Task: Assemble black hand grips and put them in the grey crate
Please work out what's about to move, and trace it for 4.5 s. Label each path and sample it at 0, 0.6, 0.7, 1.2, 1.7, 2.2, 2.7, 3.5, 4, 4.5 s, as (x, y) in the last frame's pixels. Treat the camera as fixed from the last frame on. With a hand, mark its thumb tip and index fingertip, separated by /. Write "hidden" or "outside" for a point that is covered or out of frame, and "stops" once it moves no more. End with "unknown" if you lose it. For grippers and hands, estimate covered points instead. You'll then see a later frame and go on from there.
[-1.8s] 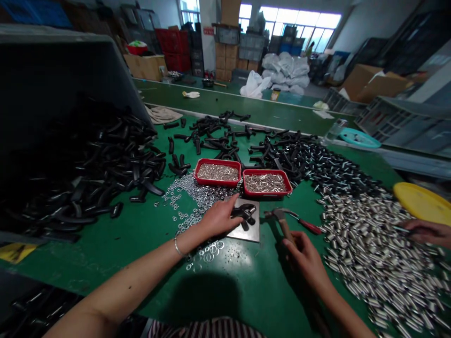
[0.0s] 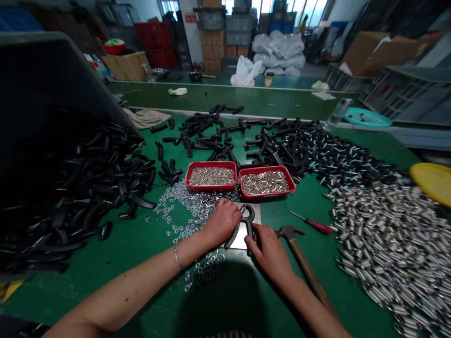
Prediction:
wooden-handled claw hammer: (302, 260) (303, 263) (303, 263) (304, 252) (269, 232) (269, 216) (271, 230) (323, 257) stops
assembled black hand grip: (244, 225) (242, 227) (242, 227) (242, 223) (245, 227) (247, 226) (250, 224) (301, 226) (293, 226) (288, 228)
left hand: (242, 217)/(239, 219) (241, 216)/(240, 217) (241, 216)/(240, 218) (237, 224)/(238, 213) (238, 229)/(234, 217) (237, 229)/(234, 217) (240, 230)/(235, 216) (231, 246)/(234, 236) (227, 260)/(233, 261) (230, 262)/(237, 264)
right hand: (250, 237)/(251, 228) (305, 270)/(295, 245) (304, 269)/(295, 244) (298, 262)/(296, 267) (268, 236)/(272, 245) (268, 218)/(273, 227) (273, 232)/(273, 241) (295, 271)/(291, 258) (290, 271)/(288, 259) (298, 258)/(289, 265)

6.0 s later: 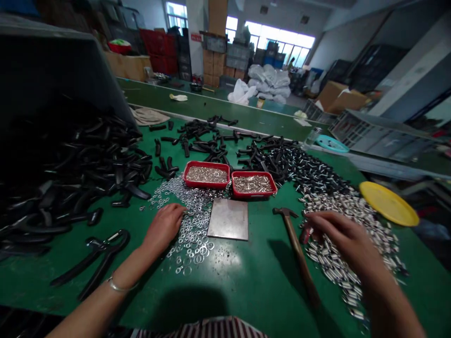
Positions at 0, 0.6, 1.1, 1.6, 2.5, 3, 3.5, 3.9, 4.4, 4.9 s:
black plastic grip handle: (139, 192) (139, 192) (139, 192) (139, 192) (139, 192) (139, 192) (139, 192) (140, 175) (232, 213) (237, 237)
silver coil spring: hidden hidden hidden (281, 202) (243, 224) (241, 222) (245, 217) (256, 209) (251, 211) (250, 212)
left hand: (182, 215)/(187, 210) (182, 215)/(186, 211) (183, 211)/(186, 208) (154, 205)/(158, 203) (242, 223)/(240, 222) (236, 223)/(239, 222) (179, 195)/(171, 194) (155, 183)/(146, 175) (236, 218)/(235, 205) (246, 233)/(245, 218)
right hand: (308, 223)/(305, 218) (285, 189)/(284, 188) (306, 203)/(303, 204) (281, 205)/(283, 206) (249, 225)/(247, 224) (244, 221)/(240, 218) (243, 222)/(243, 211) (257, 212)/(255, 207) (252, 212)/(253, 209) (250, 213)/(249, 212)

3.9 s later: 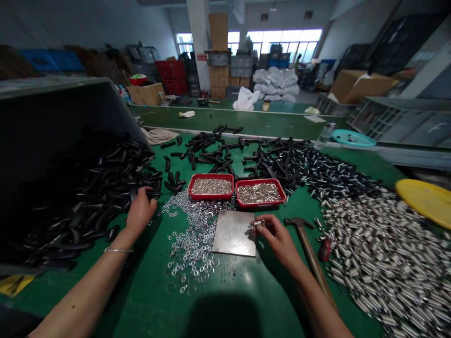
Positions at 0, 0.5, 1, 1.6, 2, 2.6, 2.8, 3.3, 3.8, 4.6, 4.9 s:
black plastic grip handle: (147, 192) (235, 227) (240, 254) (196, 220) (223, 221) (235, 234) (234, 233) (232, 239) (227, 234) (224, 240) (236, 237)
silver coil spring: (259, 223) (254, 225) (253, 226) (185, 197) (221, 206) (230, 215) (230, 214) (228, 211) (221, 210) (224, 212) (228, 212)
black-knobbed adjusting screw: hidden hidden hidden hidden hidden hidden hidden hidden (298, 189) (237, 227) (239, 225)
left hand: (160, 199)/(152, 192) (239, 232)/(238, 218) (247, 251)/(247, 232) (189, 200)/(194, 200) (224, 203)/(227, 207) (235, 214)/(236, 216) (235, 213)/(237, 216) (236, 210)/(236, 216) (229, 208)/(228, 214) (231, 212)/(232, 217) (231, 214)/(232, 217)
right hand: (259, 226)/(258, 221) (253, 227)/(255, 222) (251, 228)/(251, 226) (212, 214)/(211, 216) (236, 210)/(236, 208) (239, 225)/(242, 225) (237, 229)/(242, 227) (275, 211)/(273, 211) (286, 191)/(289, 189) (241, 235)/(236, 228) (234, 225)/(237, 234)

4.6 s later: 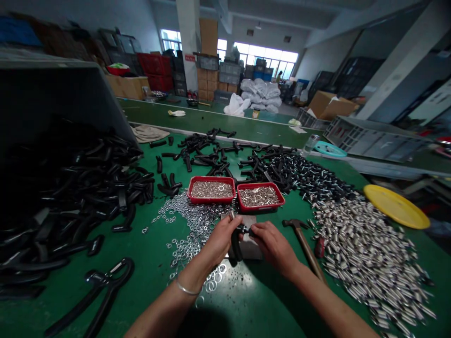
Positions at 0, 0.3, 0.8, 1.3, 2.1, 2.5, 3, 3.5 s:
wooden-handled claw hammer: (309, 254) (309, 254) (309, 254) (309, 254) (309, 254) (310, 254) (302, 258) (296, 263)
black plastic grip handle: (235, 244) (246, 240) (244, 239) (244, 232) (237, 241) (235, 234) stops
silver coil spring: (232, 216) (235, 216) (235, 216) (235, 217) (247, 227) (250, 229) stops
black-knobbed adjusting screw: (246, 230) (247, 228) (243, 230) (247, 231) (244, 240) (242, 244) stops
left hand: (244, 216)/(243, 221) (243, 217)/(242, 221) (242, 217)/(243, 219) (243, 219)/(243, 220) (250, 236)/(249, 237) (256, 201)/(257, 201) (255, 199)/(256, 199) (245, 222)/(242, 225)
right hand: (255, 238)/(249, 232) (248, 229)/(248, 238) (248, 228)/(244, 242) (248, 235)/(248, 241) (254, 257)/(254, 257) (313, 262)/(307, 259) (299, 241)/(294, 234) (294, 253)/(286, 259)

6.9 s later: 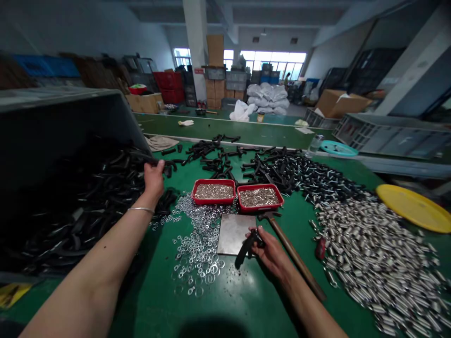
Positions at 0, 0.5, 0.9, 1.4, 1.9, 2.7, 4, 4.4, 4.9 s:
black plastic grip handle: (246, 249) (257, 263) (259, 269) (256, 267) (253, 259) (256, 256) (234, 244) stops
black hooked grip arm: (148, 159) (179, 188) (222, 239) (227, 242) (239, 240) (250, 240) (233, 229) stops
silver coil spring: (256, 230) (263, 238) (259, 239) (260, 238) (252, 227) (257, 227) (245, 230) stops
left hand: (169, 162)/(165, 163) (191, 191)/(185, 182) (225, 225)/(224, 214) (234, 229)/(235, 228) (245, 221)/(247, 231) (253, 227)/(251, 232) (249, 198)/(249, 201) (248, 197)/(247, 199) (237, 209)/(239, 208)
right hand: (259, 228)/(252, 231) (264, 238)/(254, 242) (264, 240)/(256, 245) (261, 237)/(259, 244) (253, 228)/(254, 234) (257, 229)/(259, 236) (255, 198)/(256, 198) (254, 198)/(253, 199) (264, 216)/(262, 217)

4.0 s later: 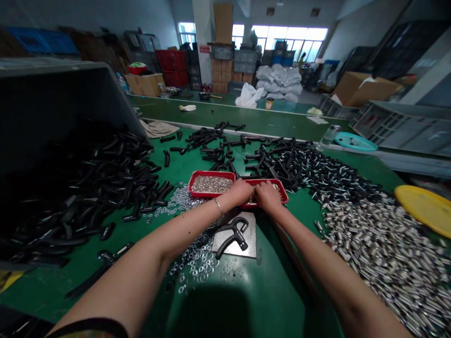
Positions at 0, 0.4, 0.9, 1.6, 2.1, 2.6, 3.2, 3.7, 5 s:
wooden-handled claw hammer: (290, 248) (290, 248) (290, 248) hidden hidden (288, 243) (268, 238) (284, 271) (284, 271)
red-handled screwdriver: (325, 252) (325, 252) (325, 252) (325, 252) (325, 252) (325, 252) (325, 252) (325, 252) (254, 216)
black hooked grip arm: (231, 224) (231, 224) (231, 224) (237, 223) (238, 223) (237, 224) (232, 227) (244, 234) (245, 241)
silver coil spring: (243, 227) (243, 227) (243, 227) (244, 227) (243, 228) (243, 229) (239, 221) (237, 214) (235, 218)
black-knobbed adjusting screw: (244, 247) (244, 247) (244, 247) (245, 245) (245, 245) (244, 248) (244, 245) (223, 219) hidden
left hand: (249, 193)/(249, 196) (249, 192)/(248, 194) (235, 206)/(237, 204) (238, 227)/(235, 228) (237, 229)/(235, 230) (232, 243)/(241, 228) (233, 242)/(228, 212) (229, 228)/(227, 207) (234, 239)/(232, 224)
right hand: (256, 193)/(257, 193) (255, 193)/(254, 194) (264, 215)/(263, 215) (251, 220)/(252, 223) (250, 219)/(248, 221) (280, 235)/(284, 235) (264, 244)/(259, 236) (303, 249)/(292, 237) (250, 213)/(252, 213)

